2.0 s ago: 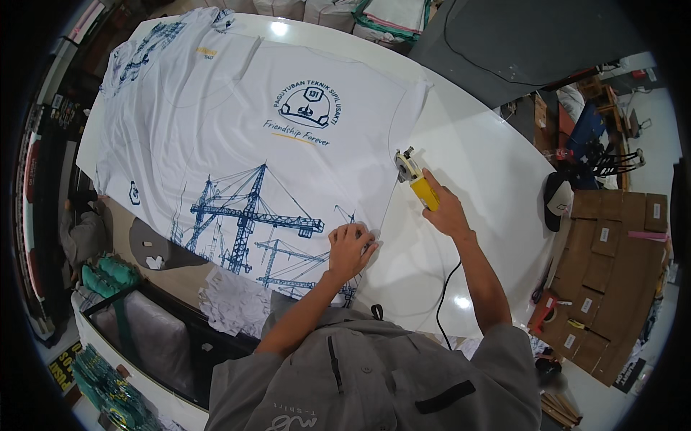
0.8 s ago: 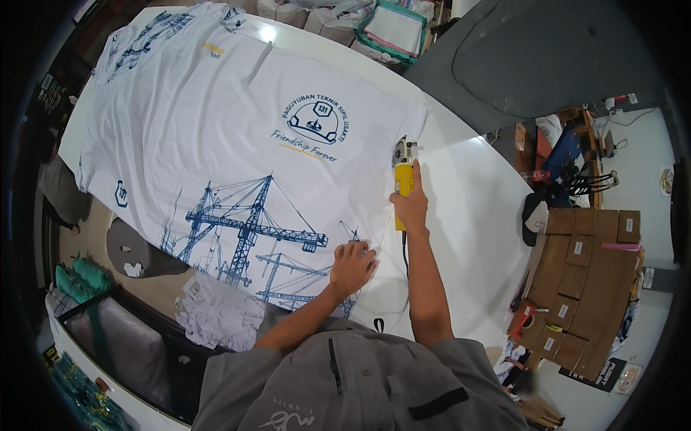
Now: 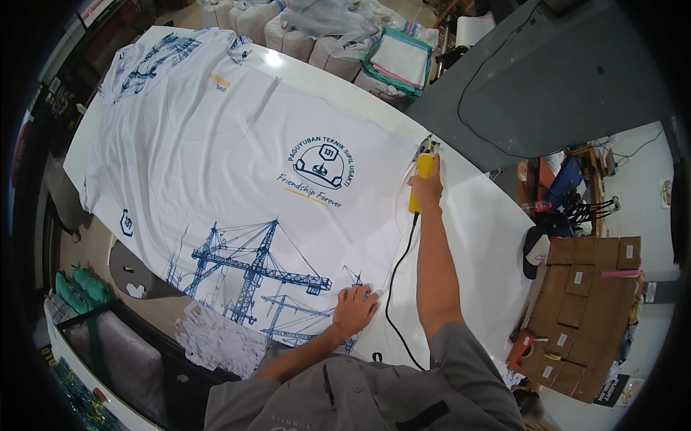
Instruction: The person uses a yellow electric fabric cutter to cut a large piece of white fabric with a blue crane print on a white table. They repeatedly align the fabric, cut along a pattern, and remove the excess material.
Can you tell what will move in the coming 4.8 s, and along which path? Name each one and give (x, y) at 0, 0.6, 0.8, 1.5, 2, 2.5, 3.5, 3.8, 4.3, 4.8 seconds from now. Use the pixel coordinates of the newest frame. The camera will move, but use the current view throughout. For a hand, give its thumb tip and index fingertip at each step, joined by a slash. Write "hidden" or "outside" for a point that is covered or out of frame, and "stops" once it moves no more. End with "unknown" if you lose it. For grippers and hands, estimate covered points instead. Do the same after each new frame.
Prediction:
yellow electric fabric cutter: (424, 165) (469, 249) (492, 299) (477, 308) (495, 296) (499, 301) (491, 306) (488, 299) (434, 336) (240, 367)
large white printed fabric sheet: (189, 156) (189, 156) (189, 156) (189, 156) (211, 173) (205, 160) (238, 151) (211, 160) stops
white shirt panel with crane print and round logo: (294, 232) (294, 232) (294, 232) (294, 232) (318, 244) (326, 236) (368, 250) stops
left hand: (378, 306)/(376, 297) (397, 248)/(397, 227) (420, 242)/(415, 216) (370, 285)/(372, 261) (385, 277)/(384, 251) (361, 150)/(353, 124) (256, 194)/(251, 172) (214, 259)/(206, 242) (218, 258)/(218, 238) (228, 298)/(230, 291)
right hand: (411, 184)/(439, 156) (452, 255)/(471, 243) (475, 306)/(494, 296) (463, 311)/(474, 304) (487, 300)/(499, 298) (340, 310)/(359, 296) (489, 309)/(496, 318) (487, 299)/(483, 303) (440, 341)/(434, 324) (243, 366)/(281, 356)

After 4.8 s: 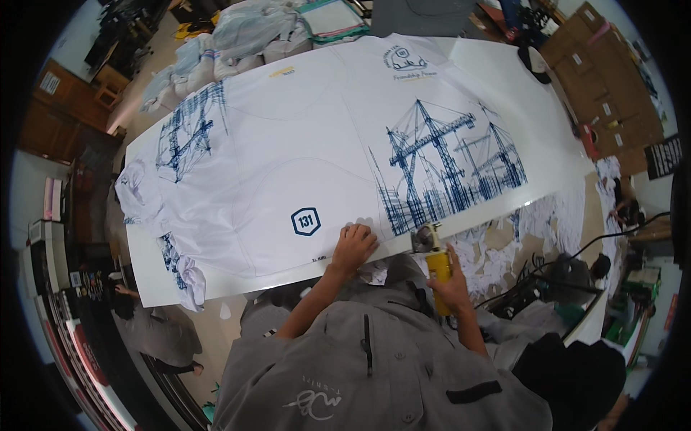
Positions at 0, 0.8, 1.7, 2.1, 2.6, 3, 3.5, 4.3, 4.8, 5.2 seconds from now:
yellow electric fabric cutter: (436, 264) (405, 260) (389, 207) (379, 183) (357, 125) (345, 89) (437, 167) (440, 197) (371, 175) (357, 154)
large white printed fabric sheet: (275, 172) (275, 172) (275, 172) (275, 172) (275, 172) (275, 172) (265, 170) (263, 188) (256, 180) (256, 180)
left hand: (376, 246)/(373, 238) (377, 244)/(372, 239) (376, 245)/(374, 240) (378, 247)/(376, 240) (383, 252)/(382, 241) (381, 244)/(382, 237) (289, 211)/(261, 196) (273, 180)/(259, 164) (282, 197)/(258, 179) unknown
right hand: (431, 281)/(451, 244) (409, 283)/(418, 247) (397, 230)/(401, 193) (390, 205)/(393, 167) (368, 147)/(370, 111) (352, 110)/(357, 78) (434, 184)/(449, 157) (433, 219)/(457, 187) (376, 208)/(389, 170) (363, 184)/(379, 148)

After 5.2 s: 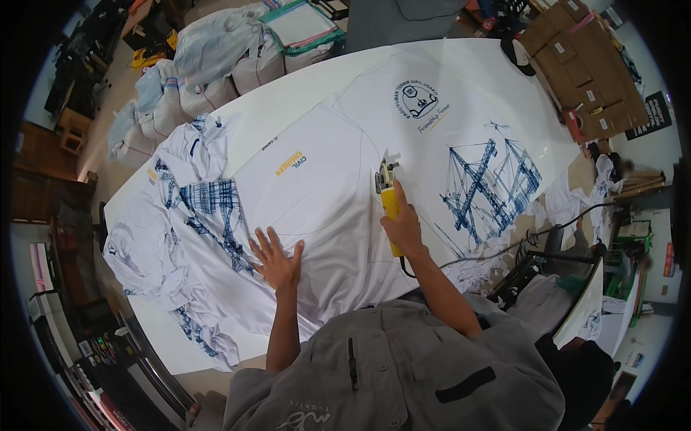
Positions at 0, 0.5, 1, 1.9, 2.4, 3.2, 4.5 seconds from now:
yellow electric fabric cutter: (389, 199) (389, 190) (391, 169) (369, 130) (338, 100) (519, 198) (504, 209)
white shirt panel with crane print and round logo: (453, 153) (453, 153) (453, 153) (453, 153) (453, 153) (447, 151) (388, 219)
right hand: (387, 220)/(398, 180) (385, 210)/(399, 171) (391, 188)/(396, 149) (379, 147)/(366, 111) (348, 119)/(338, 83) (516, 212)/(533, 182) (514, 222)/(504, 199)

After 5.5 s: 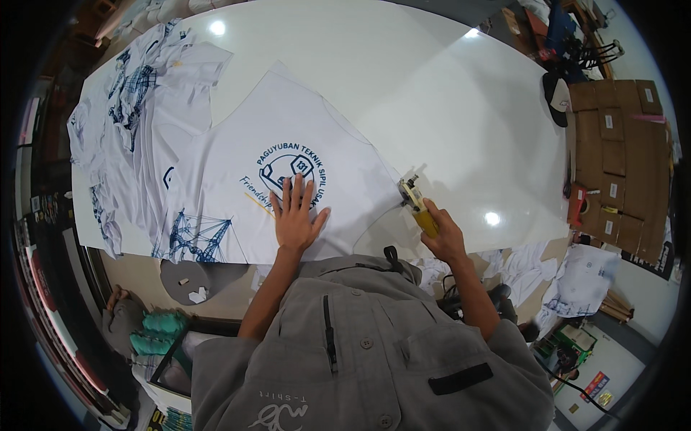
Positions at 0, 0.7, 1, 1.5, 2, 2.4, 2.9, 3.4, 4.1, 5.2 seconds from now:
yellow electric fabric cutter: (421, 214) (402, 179) (395, 166) (398, 148) (389, 145) (368, 140) (341, 129) (326, 112) (335, 101) (283, 74)
right hand: (425, 235)/(427, 199) (413, 201)/(410, 164) (409, 189)/(404, 150) (427, 168)/(404, 138) (422, 165)/(396, 136) (405, 161)/(382, 129) (385, 151)/(366, 113) (364, 134)/(353, 92) (378, 126)/(358, 89) (333, 97)/(309, 62)

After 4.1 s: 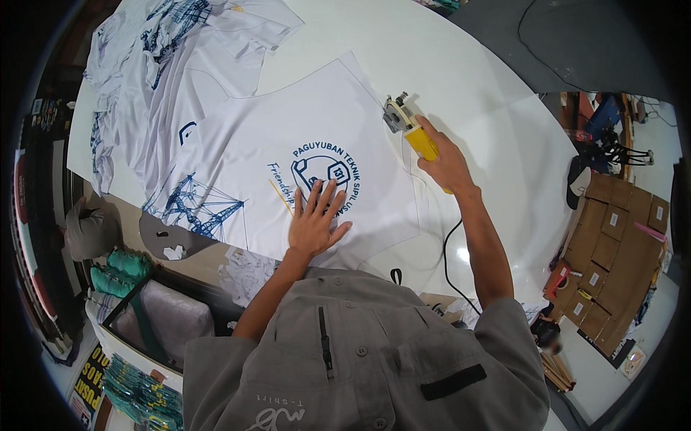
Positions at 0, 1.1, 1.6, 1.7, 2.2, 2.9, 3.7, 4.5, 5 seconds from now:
yellow electric fabric cutter: (417, 138) (375, 85) (392, 56) (417, 64) (525, 168) (526, 177) stops
white shirt panel with crane print and round logo: (304, 172) (304, 172) (304, 172) (304, 172) (304, 172) (304, 172) (300, 171) (350, 250) (486, 303)
left hand: (348, 223)/(342, 194) (350, 224)/(344, 193) (350, 226)/(344, 194) (349, 224)/(343, 193) (345, 221)/(340, 190) (339, 221)/(333, 191) (306, 212)/(305, 198) (345, 226)/(347, 195) (346, 239)/(346, 189)
right hand: (425, 160)/(420, 116) (393, 114)/(383, 68) (393, 78)/(402, 44) (414, 79)/(421, 58) (517, 163)/(514, 159) (341, 99)/(346, 75) (353, 274)/(358, 264) (369, 271)/(367, 270) (486, 315)/(492, 316)

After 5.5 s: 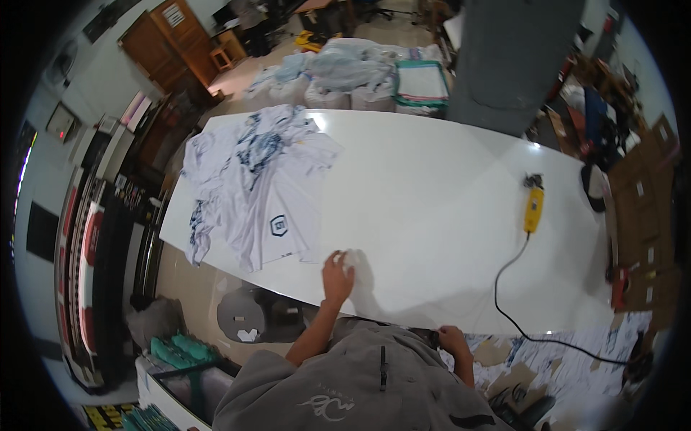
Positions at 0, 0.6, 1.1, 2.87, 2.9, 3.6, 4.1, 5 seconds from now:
yellow electric fabric cutter: (533, 205) (533, 205) (533, 205) (533, 205) (533, 205) (533, 205) (541, 201) (577, 228)
large white printed fabric sheet: (257, 183) (262, 188) (274, 188) (344, 174) (348, 176) (362, 200) stops
left hand: (351, 268)/(343, 253) (325, 257)/(338, 261) (214, 220)/(222, 205) (228, 215)/(227, 214) (233, 214)/(231, 214) (265, 235)/(246, 224) (290, 257)/(268, 250) (299, 264)/(273, 254)
right hand: (431, 330)/(435, 335) (336, 231)/(334, 234) (533, 219)/(520, 197) (528, 235)/(526, 233) (528, 237)/(527, 234) (527, 236)/(540, 237) (531, 223)/(548, 216) (482, 282)/(501, 268)

